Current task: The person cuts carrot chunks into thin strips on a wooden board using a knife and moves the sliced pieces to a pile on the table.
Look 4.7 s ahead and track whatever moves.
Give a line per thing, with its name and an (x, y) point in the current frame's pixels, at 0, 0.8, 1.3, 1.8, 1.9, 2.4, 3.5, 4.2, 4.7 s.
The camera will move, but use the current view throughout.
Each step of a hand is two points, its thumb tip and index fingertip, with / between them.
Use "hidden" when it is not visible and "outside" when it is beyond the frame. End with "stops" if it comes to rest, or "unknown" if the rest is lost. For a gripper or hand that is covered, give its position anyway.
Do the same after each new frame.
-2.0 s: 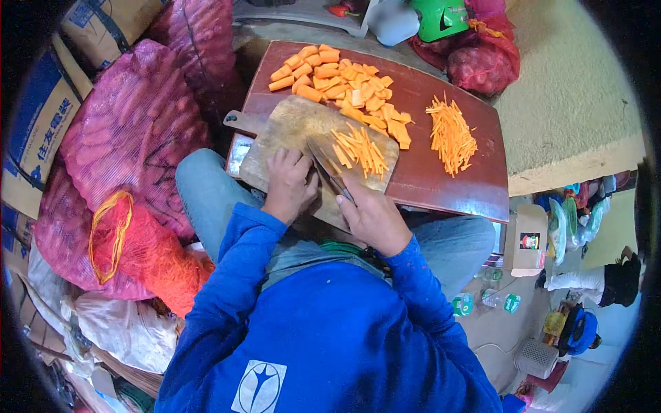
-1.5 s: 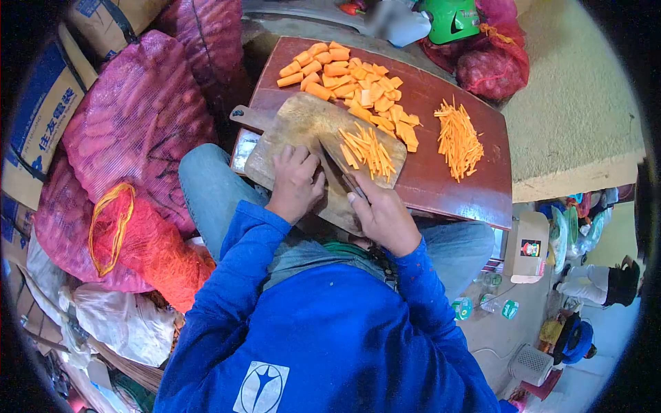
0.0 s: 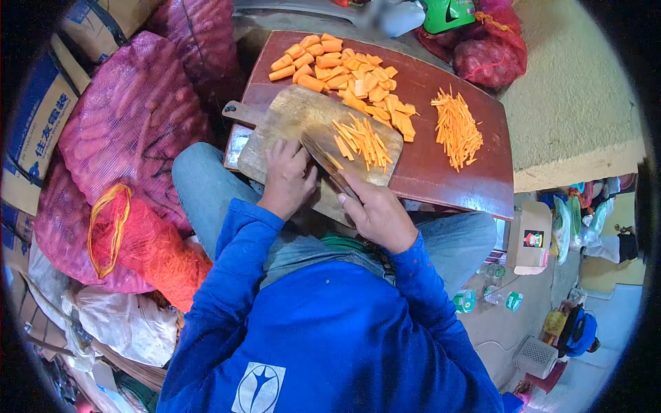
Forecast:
kitchen knife with wooden handle: (330, 170) (349, 167) (356, 174) (357, 174) (357, 173) (366, 157) (347, 166) (343, 162) (345, 156)
left hand: (313, 170)/(311, 156) (312, 167)/(310, 158) (336, 92)/(333, 86) (330, 87)/(334, 80) (330, 87)/(336, 79) (306, 159)/(315, 148) (331, 180)/(333, 163) (334, 184)/(330, 164) (330, 174)/(330, 162)
right hand: (344, 199)/(343, 171) (366, 193)/(362, 169) (366, 196)/(363, 172) (366, 197)/(364, 174) (367, 196)/(365, 173) (389, 183)/(382, 167) (363, 203)/(365, 173) (360, 201)/(361, 168) (360, 198)/(363, 165)

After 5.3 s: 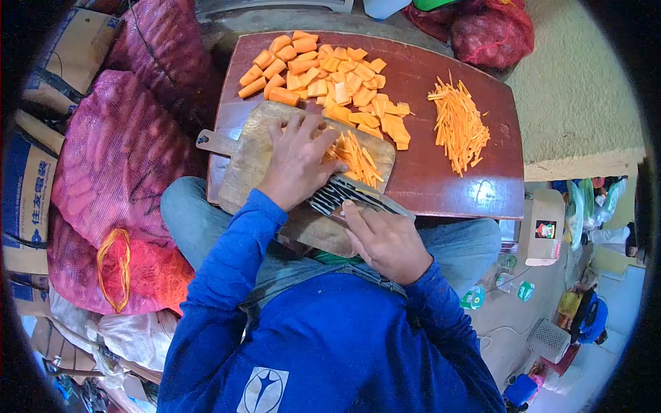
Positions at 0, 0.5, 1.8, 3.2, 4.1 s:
kitchen knife with wooden handle: (346, 200) (343, 200) (340, 202) (322, 203) (312, 193)
left hand: (340, 168)/(335, 136) (343, 163)/(344, 134) (323, 203)/(316, 183) (310, 213)/(315, 190) (309, 212)/(310, 193)
right hand: (352, 236)/(347, 203) (351, 237)/(345, 204) (362, 234)/(357, 206) (342, 241)/(340, 212) (329, 226)/(327, 197)

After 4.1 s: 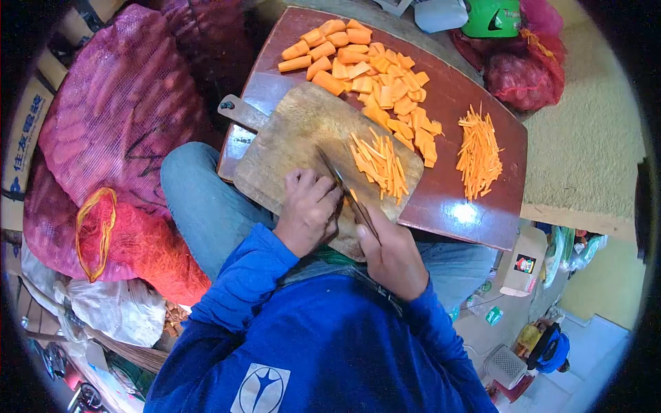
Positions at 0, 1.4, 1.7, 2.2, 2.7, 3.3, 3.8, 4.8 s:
kitchen knife with wooden handle: (347, 193) (384, 184) (372, 195) (457, 172) (465, 177) (371, 212) (370, 223) (359, 215)
flat carrot slice: (429, 154) (429, 154) (429, 154) (429, 154) hidden hidden (340, 177) (338, 181)
left hand: (332, 210)/(340, 192) (334, 196)/(331, 193) (334, 195)/(334, 193) (333, 194)/(336, 192) (335, 194)/(337, 192) (342, 198)/(342, 189) (340, 206)/(345, 191) (333, 206)/(341, 187)
right hand: (359, 231)/(361, 201) (402, 232)/(404, 200) (392, 236)/(392, 206) (467, 204)/(466, 190) (470, 200)/(470, 185) (395, 247)/(389, 221) (378, 258)/(380, 227) (362, 240)/(368, 213)

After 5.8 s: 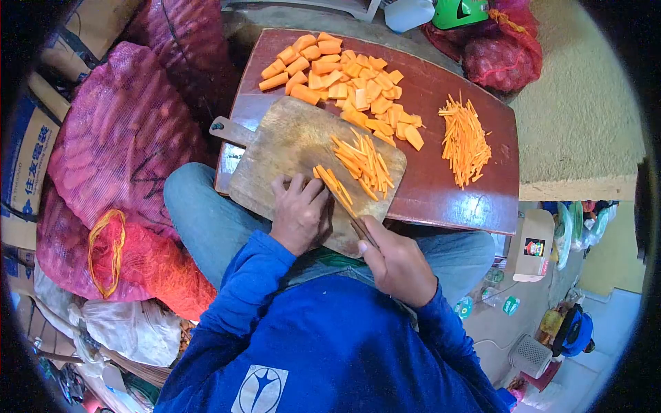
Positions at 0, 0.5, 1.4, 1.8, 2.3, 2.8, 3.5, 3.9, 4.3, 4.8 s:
kitchen knife with wooden handle: (347, 210) (337, 200) (328, 187) (338, 187) (370, 190) (439, 171) (361, 223) (338, 195) (347, 202) (336, 195)
oblong carrot slice: (414, 137) (414, 137) (414, 137) (414, 137) (414, 137) (414, 137) (324, 180) (328, 183) hidden hidden
left hand: (328, 206)/(329, 193) (323, 208)/(324, 194) (321, 202)/(324, 187) (319, 201)/(318, 193) (316, 194)/(314, 194) (319, 193)/(316, 195) (323, 197)/(324, 187) (322, 206)/(327, 186) stops
right hand: (361, 245)/(364, 218) (348, 232)/(351, 209) (343, 220)/(344, 195) (349, 225)/(350, 201) (386, 221)/(382, 203) (444, 187)/(443, 176) (378, 259)/(373, 236) (354, 235)/(357, 208) (361, 237)/(365, 206) (350, 232)/(355, 204)

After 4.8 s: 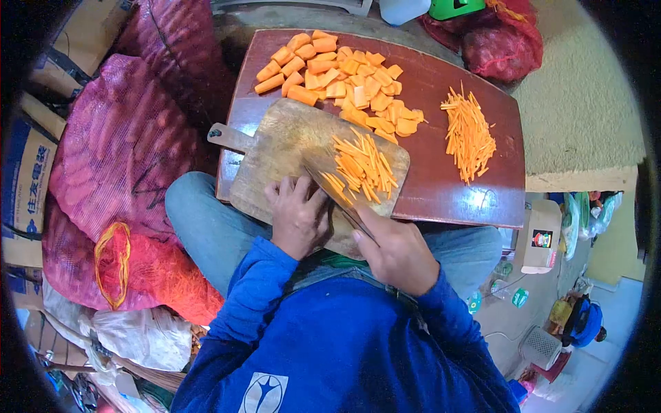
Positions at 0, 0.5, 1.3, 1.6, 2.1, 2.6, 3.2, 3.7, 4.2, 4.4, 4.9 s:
kitchen knife with wooden handle: (338, 199) (326, 191) (323, 193) (321, 191) (329, 200) (320, 190) (332, 205) (319, 193) (325, 199) (313, 189) (329, 190)
left hand: (325, 205)/(328, 187) (320, 209)/(323, 192) (317, 209)/(322, 190) (317, 209)/(320, 190) (317, 209)/(319, 192) (318, 209)/(322, 192) (313, 208)/(317, 191) stops
right hand: (353, 236)/(358, 208) (343, 229)/(349, 201) (339, 228)/(343, 202) (338, 229)/(342, 201) (347, 238)/(351, 209) (340, 228)/(344, 204) (345, 238)/(348, 210) (338, 224)/(340, 199) (342, 230)/(344, 209) (333, 223)/(335, 206) (353, 213)/(344, 202)

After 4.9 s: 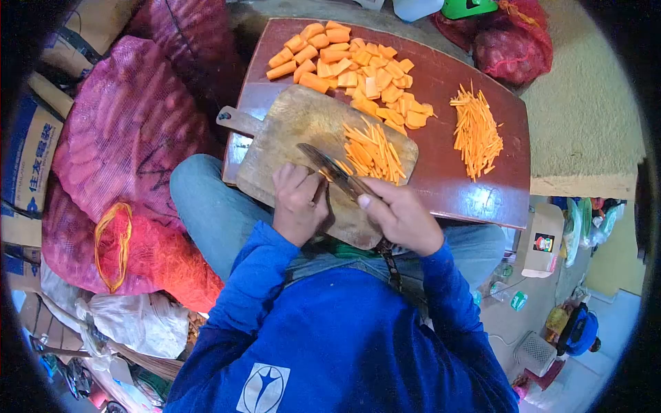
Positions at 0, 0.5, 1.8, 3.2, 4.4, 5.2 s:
kitchen knife with wooden handle: (338, 176) (368, 173) (363, 178) (367, 197) (347, 193) (372, 168)
left hand: (322, 187)/(322, 181) (323, 184)/(322, 182) (324, 184)/(320, 184) (324, 183)/(320, 179) (326, 183)/(325, 178) (352, 177)/(351, 166)
right hand: (361, 199)/(353, 188) (391, 204)/(385, 187) (383, 207)/(380, 185) (377, 221)/(375, 202) (367, 226)/(365, 204) (397, 210)/(389, 191)

